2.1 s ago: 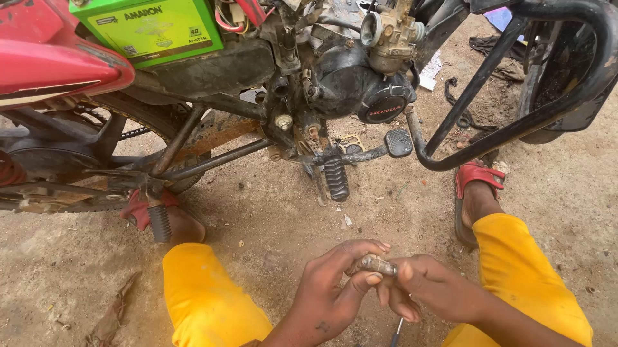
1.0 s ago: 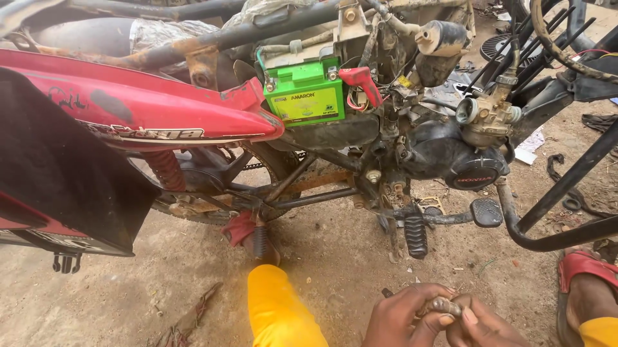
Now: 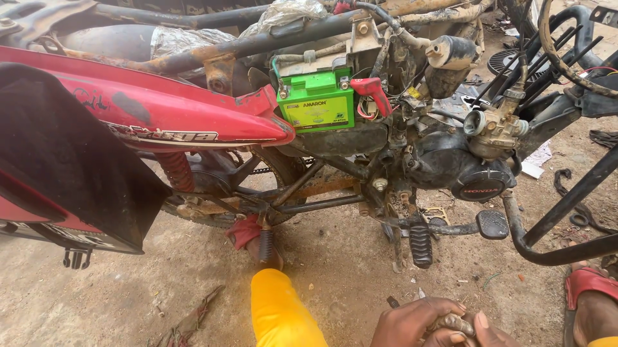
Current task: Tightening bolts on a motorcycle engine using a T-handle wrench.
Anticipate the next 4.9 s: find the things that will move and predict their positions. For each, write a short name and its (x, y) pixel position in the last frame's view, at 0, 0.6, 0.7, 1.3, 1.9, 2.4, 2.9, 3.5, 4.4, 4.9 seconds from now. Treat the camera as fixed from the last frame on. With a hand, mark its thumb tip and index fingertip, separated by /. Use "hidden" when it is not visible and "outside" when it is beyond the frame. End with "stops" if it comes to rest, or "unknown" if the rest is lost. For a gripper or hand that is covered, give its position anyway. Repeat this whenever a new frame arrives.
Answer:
small cylindrical metal part: (458, 324) (454, 327) (456, 329) (463, 330) (456, 322) (439, 326) (422, 321) outside outside hidden
left hand: (458, 329)/(455, 310) (458, 330)/(457, 312) (460, 332)/(459, 312) (461, 331)/(459, 313) (459, 327)/(455, 308) (451, 322)/(451, 301) (443, 318)/(442, 302) (359, 326)/(346, 336) (230, 265)/(231, 262) (189, 224)/(199, 216)
right hand: (478, 304)/(455, 318) (479, 322)/(460, 329) (479, 311)/(461, 321) (496, 317)/(471, 335) (482, 322)/(464, 326) (471, 313)/(444, 314) (456, 315)/(443, 325) outside unknown

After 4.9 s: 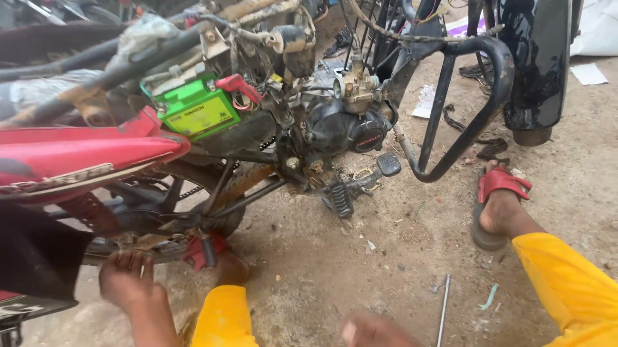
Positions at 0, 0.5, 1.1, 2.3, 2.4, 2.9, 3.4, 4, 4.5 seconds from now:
T-handle wrench with blue grip: (442, 318) (442, 318) (414, 298) (328, 221) (328, 222) (328, 219) (329, 218) (328, 220) (385, 246)
left hand: (103, 261)/(115, 252) (311, 202)/(307, 210) (298, 214)/(293, 220) (320, 205)/(309, 188) (320, 205)/(308, 187) (323, 207)/(309, 192) (356, 231)/(346, 210) (345, 225)/(342, 247) (267, 197)/(285, 209)
right hand: (367, 321)/(363, 314) (492, 170)/(480, 155) (487, 163)/(477, 156) (329, 253)/(329, 227) (327, 252)/(328, 226) (324, 239)/(325, 227) (325, 234)/(318, 226) (320, 242)/(320, 229) (385, 266)/(385, 239)

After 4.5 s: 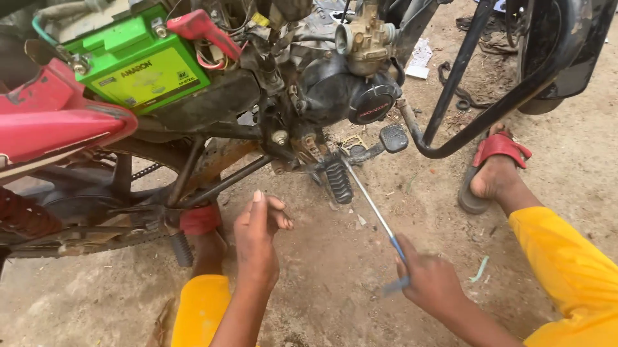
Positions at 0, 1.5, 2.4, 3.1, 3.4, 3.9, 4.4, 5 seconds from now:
T-handle wrench with blue grip: (383, 226) (441, 261) (391, 255) (363, 200) (359, 198) (353, 201) (352, 199) (376, 198)
left hand: (259, 194)/(282, 208) (254, 186)/(282, 196) (313, 187)/(326, 199) (375, 232)/(367, 225) (375, 230)/(362, 221) (371, 233)/(356, 229) (414, 237)/(398, 207) (358, 230)/(375, 244)
right hand: (396, 262)/(396, 231) (440, 285)/(445, 265) (397, 291)/(398, 276) (370, 223)/(366, 212) (371, 223)/(365, 211) (358, 222)/(353, 211) (353, 240)/(352, 223) (393, 233)/(391, 209)

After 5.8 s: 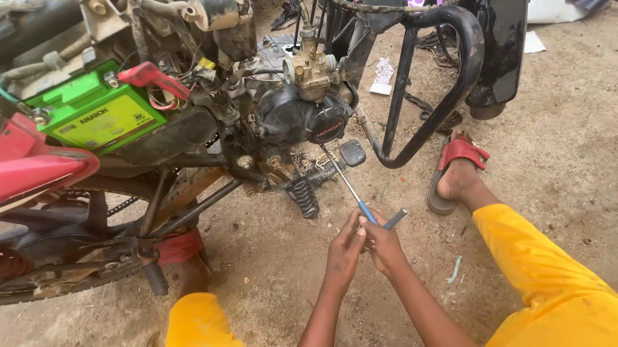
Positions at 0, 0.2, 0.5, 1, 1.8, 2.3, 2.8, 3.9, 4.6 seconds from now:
T-handle wrench with blue grip: (357, 199) (355, 197) (359, 187) (408, 211) (375, 172) (377, 170) (393, 156) (400, 139) (382, 141)
left hand: (363, 227)/(356, 208) (369, 228)/(357, 206) (356, 218)/(358, 212) (414, 217)/(414, 214) (386, 185)/(383, 182) (389, 184)/(377, 176) (432, 188)/(421, 173) (460, 180)/(443, 154) (432, 162)/(417, 180)
right hand: (362, 218)/(355, 210) (356, 214)/(348, 210) (374, 216)/(369, 201) (414, 237)/(406, 228) (385, 196)/(374, 188) (382, 190)/(369, 185) (389, 180)/(381, 185) (395, 170)/(386, 171) (378, 189)/(381, 178)

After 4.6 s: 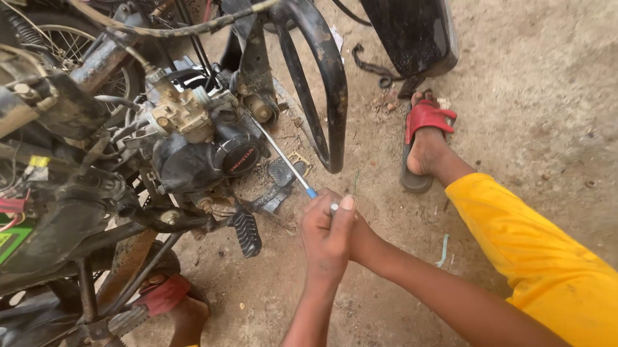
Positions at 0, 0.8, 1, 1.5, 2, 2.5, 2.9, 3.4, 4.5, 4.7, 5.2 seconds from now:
T-handle wrench with blue grip: (301, 179) (301, 189) (297, 189) (302, 188) (297, 177) (303, 172) (321, 168) (380, 215) (382, 216) (386, 217) (300, 193)
metal carburetor: (181, 113) (181, 113) (181, 113) (181, 113) (181, 113) (181, 113) (181, 113) (207, 101) (161, 68) (160, 59) (183, 31)
left hand: (353, 202)/(346, 222) (333, 243)/(337, 259) (346, 234)/(345, 248) (423, 227)/(379, 187) (385, 203)/(364, 208) (301, 236)/(324, 209) (205, 283)/(251, 274) (235, 106)/(152, 85) (135, 76)/(161, 75) (165, 86)/(155, 74) (252, 285)/(246, 258)
right hand: (317, 229)/(319, 214) (313, 236)/(313, 219) (309, 237)/(308, 218) (325, 220)/(306, 211) (329, 229)/(326, 216) (347, 228)/(341, 200) (355, 206)/(357, 184) (403, 248)/(400, 234) (403, 249)/(403, 229) (404, 250)/(406, 234) (325, 237)/(318, 221)

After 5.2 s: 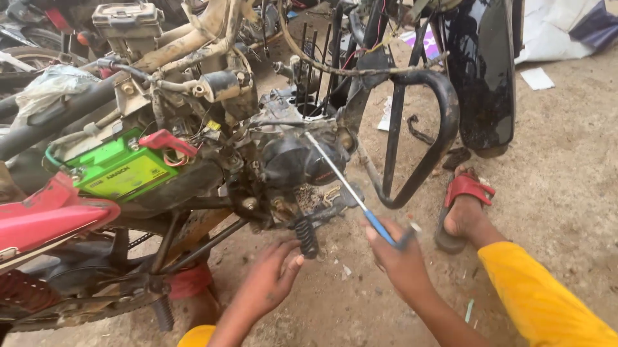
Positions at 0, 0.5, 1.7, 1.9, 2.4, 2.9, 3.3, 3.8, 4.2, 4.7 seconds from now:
T-handle wrench with blue grip: (357, 200) (347, 199) (339, 196) (333, 196) (347, 192) (308, 204) (295, 204) (294, 210) (288, 210) (304, 202)
left hand: (301, 262)/(296, 242) (298, 277)/(291, 255) (338, 256)/(326, 225) (442, 233)/(402, 188) (327, 239)/(345, 260) (334, 246)/(336, 229) (315, 253)/(323, 236) (313, 263)/(317, 229) (285, 249)/(300, 211) (259, 234)/(306, 204)
right hand: (371, 235)/(364, 225) (354, 230)/(347, 223) (343, 221)/(338, 218) (349, 223)/(338, 215) (376, 233)/(375, 209) (330, 249)/(329, 242) (324, 248)/(317, 244) (324, 242)/(315, 233) (298, 245)/(302, 229) (317, 238)/(318, 223)

